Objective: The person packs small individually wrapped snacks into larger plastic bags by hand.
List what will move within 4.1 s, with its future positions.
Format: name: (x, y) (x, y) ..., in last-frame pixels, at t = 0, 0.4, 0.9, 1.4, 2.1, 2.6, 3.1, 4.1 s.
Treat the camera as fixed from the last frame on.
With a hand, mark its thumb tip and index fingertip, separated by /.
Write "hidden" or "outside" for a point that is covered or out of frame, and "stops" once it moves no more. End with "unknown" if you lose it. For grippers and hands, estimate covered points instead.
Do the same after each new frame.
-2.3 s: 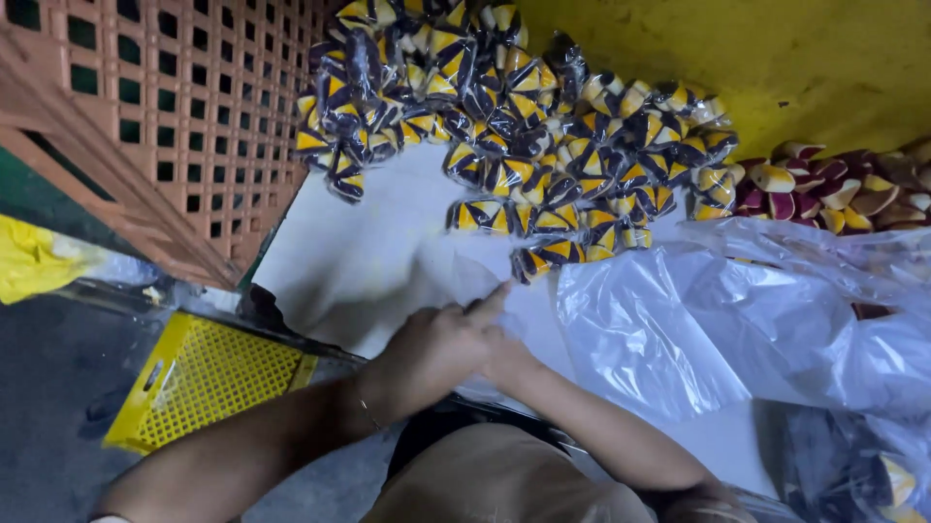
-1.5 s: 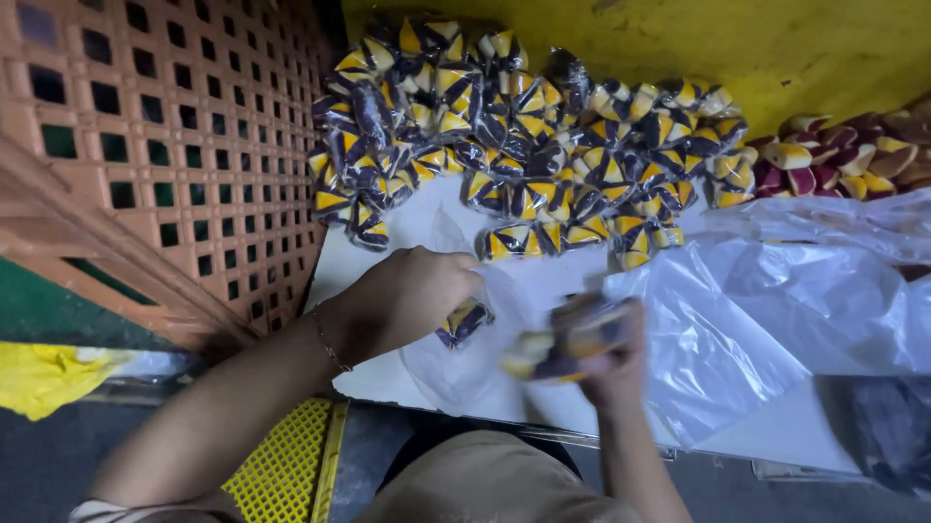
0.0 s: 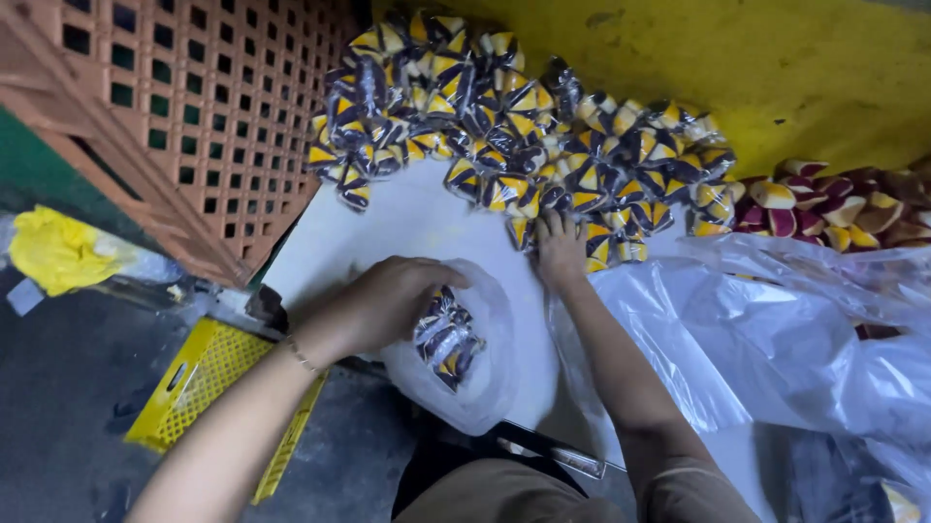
clear plastic bag: (454, 349) (459, 347) (427, 336) (442, 320) (457, 332) (436, 313) (418, 296) (506, 335)
wrapped purple and yellow snack: (560, 232) (482, 352) hidden hidden hidden hidden hidden hidden
wrapped purple and yellow snack: (524, 232) (499, 214) (469, 204) (457, 338) hidden hidden hidden hidden
wrapped purple and yellow snack: (614, 225) (614, 225) (614, 225) (614, 225) (566, 236) hidden hidden hidden
wrapped purple and yellow snack: (615, 253) (615, 253) (615, 253) (615, 253) (615, 253) (610, 236) (442, 326) hidden
left hand: (422, 295)/(467, 283) (466, 299)/(483, 302) (390, 278)/(417, 270) (424, 241)/(443, 253) (443, 247)/(470, 223) (415, 234)/(443, 201) (421, 239)/(456, 202) (476, 282)/(487, 228)
right hand: (530, 255)/(538, 221) (479, 380)/(487, 356) (472, 236)/(465, 191) (452, 378)/(447, 361) (548, 241)/(583, 230) (608, 221)/(629, 232) (421, 329)/(418, 309) (467, 352)/(464, 346)

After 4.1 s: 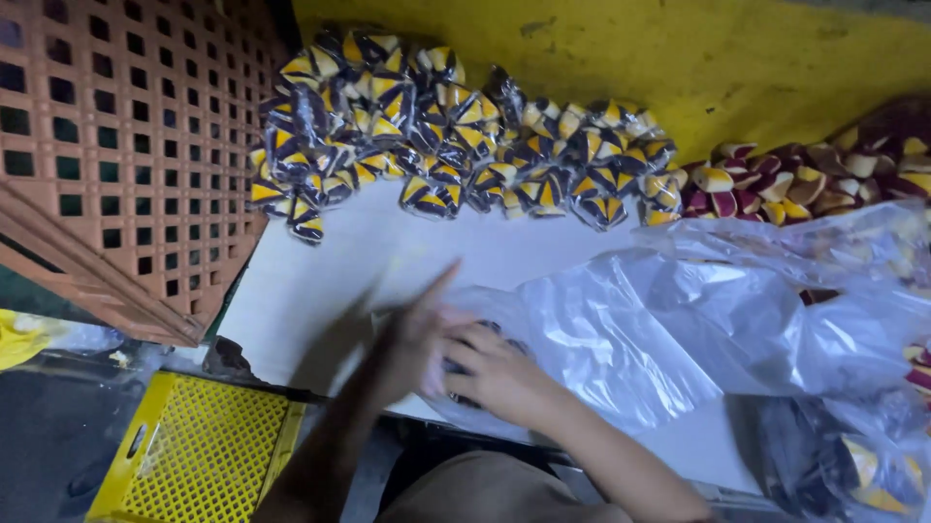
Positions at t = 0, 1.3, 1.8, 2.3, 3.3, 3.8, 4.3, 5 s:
clear plastic bag: (480, 360) (363, 337) (370, 349) (355, 350) (382, 354) (410, 347) (413, 354) (433, 367)
wrapped purple and yellow snack: (431, 198) (431, 198) (415, 239) (450, 262) hidden hidden hidden hidden
wrapped dark purple snack: hidden hidden (421, 197) (443, 253) (359, 288) stops
wrapped purple and yellow snack: (535, 196) (531, 193) (537, 244) stops
left hand: (442, 316)/(446, 257) (304, 326)/(332, 313) (306, 337)/(326, 334) (327, 370)/(328, 341) (354, 432)/(328, 432) (370, 337)/(376, 333) (387, 339)/(353, 343) (439, 319)/(434, 340)
right hand: (443, 382)/(440, 376) (485, 200)/(463, 177) (407, 255)/(399, 216) (451, 279)/(449, 252) (409, 307)/(446, 291) (517, 332)/(513, 288) (456, 280)/(450, 316) (423, 346)/(420, 276)

